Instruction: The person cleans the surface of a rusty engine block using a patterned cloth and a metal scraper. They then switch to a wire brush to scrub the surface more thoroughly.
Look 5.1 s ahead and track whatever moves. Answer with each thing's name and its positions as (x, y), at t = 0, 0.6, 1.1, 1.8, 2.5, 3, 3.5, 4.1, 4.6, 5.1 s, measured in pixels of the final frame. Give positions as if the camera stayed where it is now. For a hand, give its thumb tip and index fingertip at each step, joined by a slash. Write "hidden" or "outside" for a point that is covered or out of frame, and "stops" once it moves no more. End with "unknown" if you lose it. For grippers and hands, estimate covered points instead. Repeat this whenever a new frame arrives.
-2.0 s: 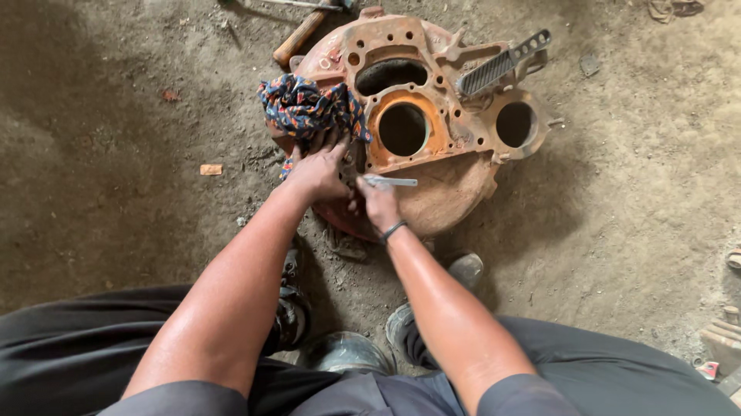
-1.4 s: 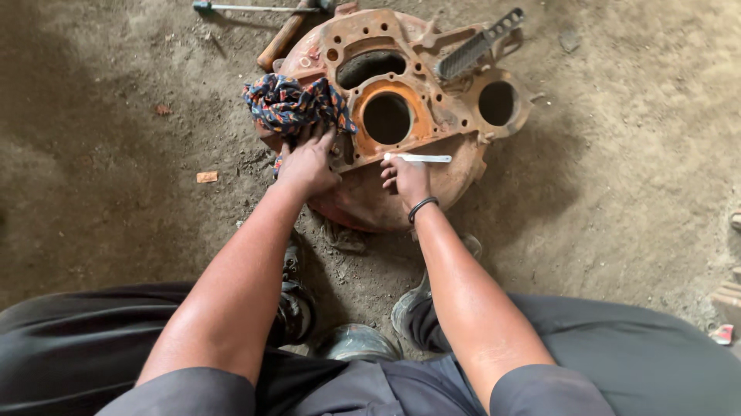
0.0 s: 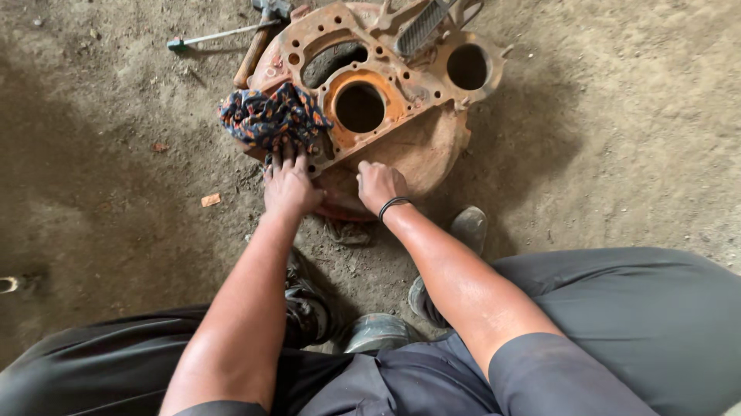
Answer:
thin metal scraper: hidden hidden hidden (353, 173) (357, 161) (368, 163) (357, 164) (363, 159) stops
right hand: (359, 174)/(365, 175) (348, 171)/(349, 171) (353, 173)/(356, 174) (353, 176)/(360, 176) (343, 165)/(345, 169) (355, 171)/(358, 174) (343, 171)/(343, 173) (350, 160)/(352, 170) (347, 161)/(348, 167) (342, 164)/(345, 170)

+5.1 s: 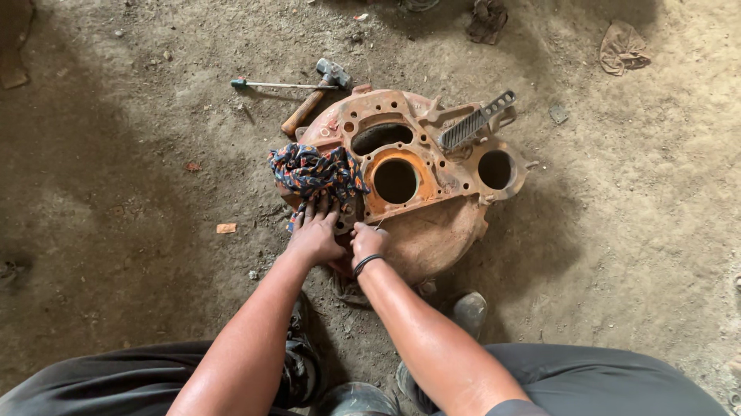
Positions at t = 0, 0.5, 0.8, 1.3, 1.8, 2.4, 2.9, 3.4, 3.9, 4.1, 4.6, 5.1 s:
patterned cloth: (315, 172) (315, 172) (315, 172) (315, 172) (315, 172) (315, 172) (315, 172) (315, 172) (302, 172) (320, 179) (321, 181) (333, 175)
thin metal scraper: (379, 224) (374, 228) (373, 229) (374, 228) (389, 228) hidden hidden hidden (419, 217) (410, 191) (318, 166) (330, 157)
black wire brush: (476, 121) (476, 121) (476, 121) (476, 121) (476, 121) (476, 121) (476, 121) (476, 121) (476, 121) (476, 121) (478, 127) (427, 144)
left hand: (348, 246)/(333, 199) (346, 247)/(333, 199) (347, 250)/(332, 199) (347, 248)/(333, 196) (343, 253)/(334, 198) (340, 250)/(333, 198) (340, 253)/(333, 199) (341, 253)/(335, 202) (364, 184)/(352, 183) (421, 199)/(416, 198) (330, 180)/(314, 161) (351, 162)/(340, 156)
right hand: (357, 223)/(358, 229) (354, 222)/(350, 227) (356, 222)/(357, 233) (356, 221)/(356, 227) (376, 224)/(381, 238) (376, 236)/(380, 233) (376, 235)/(378, 235) (365, 230)/(366, 231) (411, 218)/(412, 222) (409, 204)/(404, 200) (463, 148)/(459, 119) (401, 157)/(424, 137)

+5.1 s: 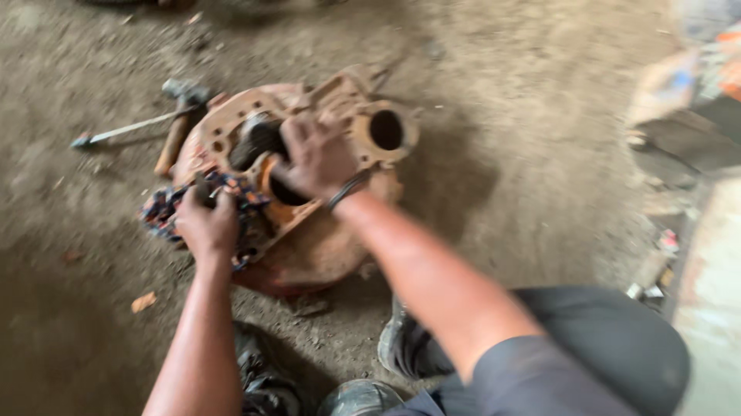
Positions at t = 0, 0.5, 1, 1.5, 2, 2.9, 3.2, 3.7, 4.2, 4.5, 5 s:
patterned cloth: (211, 208) (205, 199) (200, 215) (206, 206) (193, 206) (194, 206) (194, 207) (192, 203) (192, 208) (191, 207) (189, 203)
thin metal scraper: (203, 188) (257, 202) (211, 188) hidden hidden hidden hidden hidden hidden hidden hidden
black wire brush: (278, 141) (295, 230) (283, 229) (344, 237) (338, 225) (371, 193) (326, 224) (287, 243) (303, 243) (357, 202) (377, 196)
left hand: (229, 185)/(216, 182) (279, 218)/(264, 215) (242, 194)/(224, 194) (247, 226)/(208, 212) (233, 223)/(220, 216) (234, 229)/(217, 218) (236, 227)/(217, 217) (238, 230)/(214, 217) (240, 225)/(215, 216) stops
right hand: (277, 159)/(290, 128) (300, 230)/(307, 218) (293, 250)/(301, 237) (346, 246)/(361, 241) (338, 232)/(355, 220) (373, 204)/(392, 194) (334, 231)/(356, 219) (296, 252)/(312, 238) (320, 252)/(334, 236) (361, 216)/(384, 208) (378, 206)/(404, 202)

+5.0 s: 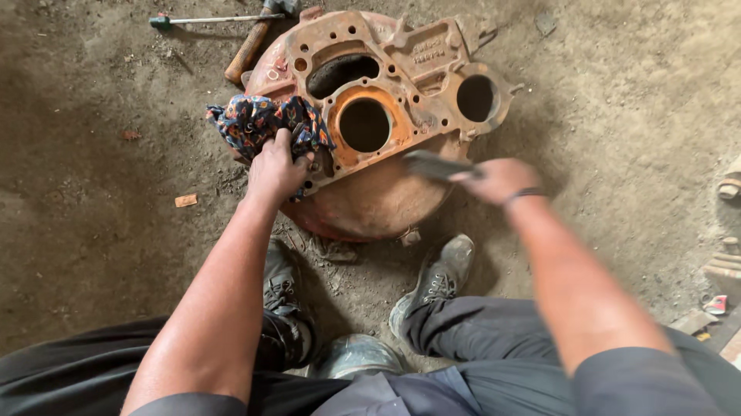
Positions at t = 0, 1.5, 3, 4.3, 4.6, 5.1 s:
patterned cloth: (267, 125) outside (299, 413) stops
black wire brush: (452, 170) (371, 193) (403, 212) (454, 221) (425, 210) (441, 208)
left hand: (312, 158)/(288, 143) (6, 228)/outside (313, 188)/(308, 158) (312, 200)/(309, 151) (314, 200)/(309, 150) (319, 198)/(314, 147)
right hand: (451, 181)/(474, 184) (377, 204)/(400, 199) (406, 226)/(427, 225) (455, 233)/(476, 230) (427, 221)/(454, 224) (445, 219)/(475, 224)

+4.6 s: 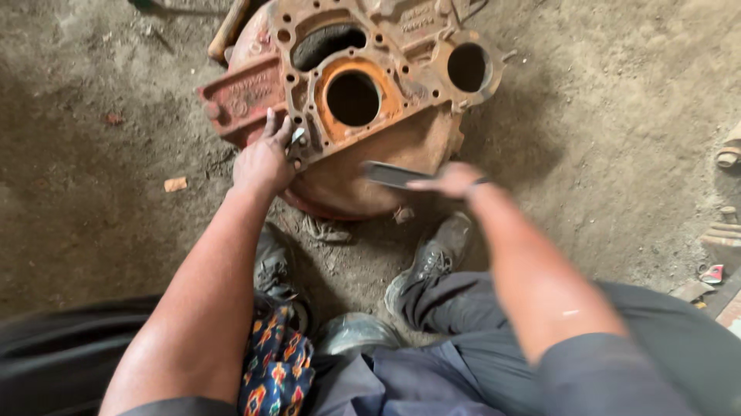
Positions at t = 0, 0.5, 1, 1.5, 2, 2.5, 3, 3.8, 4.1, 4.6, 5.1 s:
black wire brush: (411, 179) (426, 177) (425, 167) (380, 187) (386, 180) (376, 193) (368, 207) (437, 177) (404, 159) (402, 154) (408, 152)
right hand: (413, 189)/(440, 194) (431, 188)/(461, 193) (429, 179)/(461, 184) (384, 200)/(415, 198) (392, 192)/(420, 204) (386, 203)/(409, 203) (382, 216)/(413, 207) (434, 186)/(459, 189) (404, 169)/(433, 164) (406, 167)/(439, 156) (411, 165)/(443, 163)

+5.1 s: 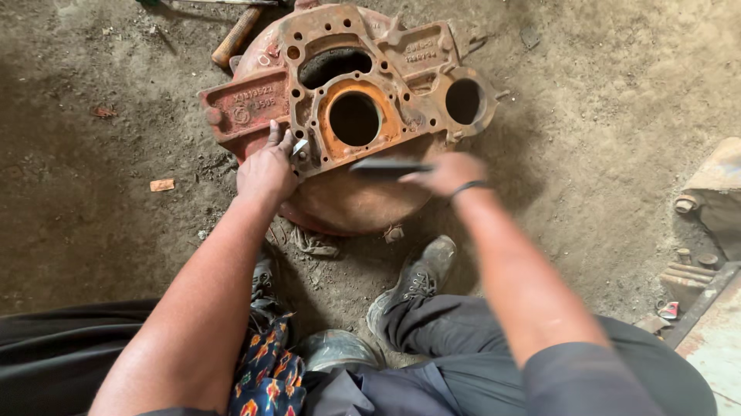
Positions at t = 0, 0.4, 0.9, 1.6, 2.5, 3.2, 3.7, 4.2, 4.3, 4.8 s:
black wire brush: (402, 168) (363, 181) (347, 187) (438, 163) (448, 166) (449, 143) (437, 170) (425, 165) (436, 162) (427, 166)
left hand: (281, 171)/(291, 131) (291, 163)/(293, 128) (294, 164)/(294, 128) (292, 163)/(292, 127) (300, 161)/(289, 121) (304, 165)/(289, 125) (305, 162)/(289, 123) (300, 166)/(284, 125) stops
right hand: (404, 181)/(434, 181) (370, 193)/(399, 185) (357, 198)/(386, 191) (440, 175)/(465, 190) (436, 176)/(436, 212) (442, 148)/(436, 185) (430, 182)/(448, 206) (429, 175)/(461, 182) (436, 176)/(467, 181) (428, 179)/(463, 178)

